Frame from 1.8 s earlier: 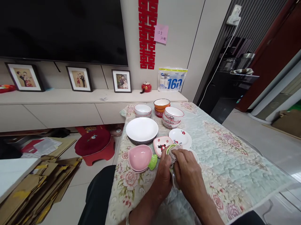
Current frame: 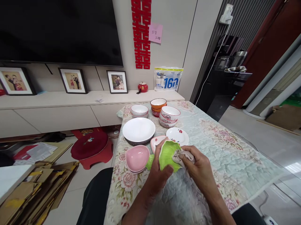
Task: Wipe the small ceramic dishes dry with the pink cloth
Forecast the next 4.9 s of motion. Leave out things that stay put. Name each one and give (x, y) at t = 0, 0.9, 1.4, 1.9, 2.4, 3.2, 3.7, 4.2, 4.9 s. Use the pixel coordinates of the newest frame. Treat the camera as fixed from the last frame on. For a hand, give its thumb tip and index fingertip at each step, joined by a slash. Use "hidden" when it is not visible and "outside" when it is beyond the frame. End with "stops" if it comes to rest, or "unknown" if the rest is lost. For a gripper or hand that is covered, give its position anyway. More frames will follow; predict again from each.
green and white cabbage-shaped dish: (169, 156) (174, 163) (177, 162) (174, 158) (166, 159) (167, 156) (171, 161) (163, 157) (178, 159)
pink cloth: (183, 157) (184, 153) (191, 150) (198, 147) (173, 155) (168, 156) (173, 155) (167, 154) (190, 165)
left hand: (170, 164)/(167, 141) (178, 175)/(176, 148) (180, 177)/(178, 150) (176, 172)/(172, 146) (175, 171)/(169, 145) (174, 172)/(171, 146) (171, 159)/(172, 145) (157, 148)/(165, 140) (165, 151)/(172, 142)
right hand: (181, 154)/(179, 150) (186, 152)/(187, 139) (191, 152)/(190, 137) (197, 150)/(197, 138) (177, 161)/(171, 147) (173, 164)/(163, 160) (178, 159)/(172, 154) (165, 166)/(164, 150) (181, 166)/(180, 155)

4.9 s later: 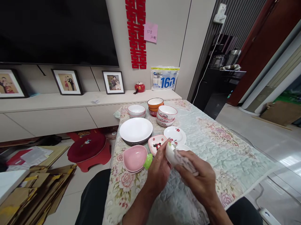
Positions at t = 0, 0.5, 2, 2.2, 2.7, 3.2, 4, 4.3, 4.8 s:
green and white cabbage-shaped dish: (175, 157) (182, 156) (176, 162) (181, 160) (172, 155) (179, 154) (173, 155) (163, 148) (162, 147)
pink cloth: (186, 163) (200, 156) (180, 152) (192, 158) (178, 145) (192, 161) (182, 148) (166, 149) (171, 155)
left hand: (162, 150)/(169, 141) (177, 163)/(181, 152) (185, 170)/(187, 162) (182, 169)/(184, 162) (176, 160)/(178, 147) (178, 164)/(179, 148) (170, 156)/(171, 140) (167, 152)/(167, 140) (164, 150)/(161, 136)
right hand: (178, 164)/(177, 154) (196, 148)/(194, 139) (186, 156)/(181, 149) (197, 150)/(190, 144) (180, 158)/(176, 147) (198, 145)/(193, 137) (183, 150)/(181, 139) (167, 164)/(162, 152) (173, 157)/(170, 156)

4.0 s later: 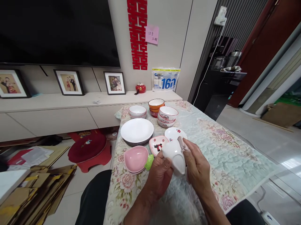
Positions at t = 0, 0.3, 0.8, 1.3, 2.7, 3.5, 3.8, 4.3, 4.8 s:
green and white cabbage-shaped dish: (174, 156) (164, 149) (163, 148) (165, 146) (174, 158) (180, 159) (183, 177) (162, 189) (159, 192)
pink cloth: (183, 149) (168, 150) (173, 156) (170, 158) (180, 154) (193, 167) (197, 177) (178, 187) (173, 182)
left hand: (171, 157)/(172, 141) (168, 153)/(168, 141) (165, 151)/(162, 137) (166, 152)/(164, 138) (181, 167)/(181, 152) (178, 166)/(179, 152) (185, 189)/(186, 170) (161, 197)/(161, 175) (162, 195)/(157, 172)
right hand: (185, 151)/(182, 139) (168, 165)/(163, 152) (174, 157)/(171, 157) (175, 159)/(170, 160) (184, 158)/(178, 151) (197, 148)/(192, 146) (196, 157)/(190, 156) (181, 181)/(175, 173) (174, 178)/(169, 169)

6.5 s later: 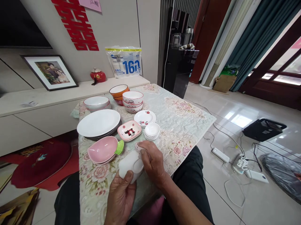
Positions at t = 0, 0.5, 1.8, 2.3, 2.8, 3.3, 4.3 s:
green and white cabbage-shaped dish: (131, 166) (132, 166) (130, 160) (131, 162) (132, 164) (138, 165) (138, 165)
pink cloth: (139, 148) (142, 146) (128, 164) (132, 160) (138, 155) (155, 163) (154, 166)
left hand: (133, 169)/(127, 157) (132, 170)/(126, 157) (130, 168)/(130, 156) (132, 168)/(128, 156) (131, 169)/(127, 156) (135, 174)/(135, 162) (133, 171)/(135, 159)
right hand: (143, 153)/(136, 149) (145, 151)/(138, 145) (136, 165)/(128, 164) (138, 162)/(133, 162) (142, 158)/(136, 156) (152, 145)/(151, 142) (150, 147)/(151, 138)

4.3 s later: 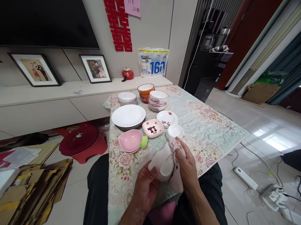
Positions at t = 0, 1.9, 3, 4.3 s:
green and white cabbage-shaped dish: (163, 162) hidden (155, 169) hidden
pink cloth: (177, 167) (171, 194) (169, 191) (171, 192)
right hand: (176, 148)/(175, 139) (156, 167)/(153, 170) (164, 154)/(161, 158) (160, 162)/(156, 165)

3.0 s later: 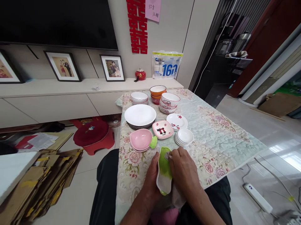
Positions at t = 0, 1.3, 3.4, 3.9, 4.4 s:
green and white cabbage-shaped dish: (164, 171) hidden (174, 163) (236, 134) hidden
pink cloth: (177, 195) (180, 196) hidden (180, 166) (172, 152)
right hand: (173, 157)/(170, 161) (169, 164)/(165, 167) (173, 172)/(173, 178) (243, 142)/(241, 148) unknown

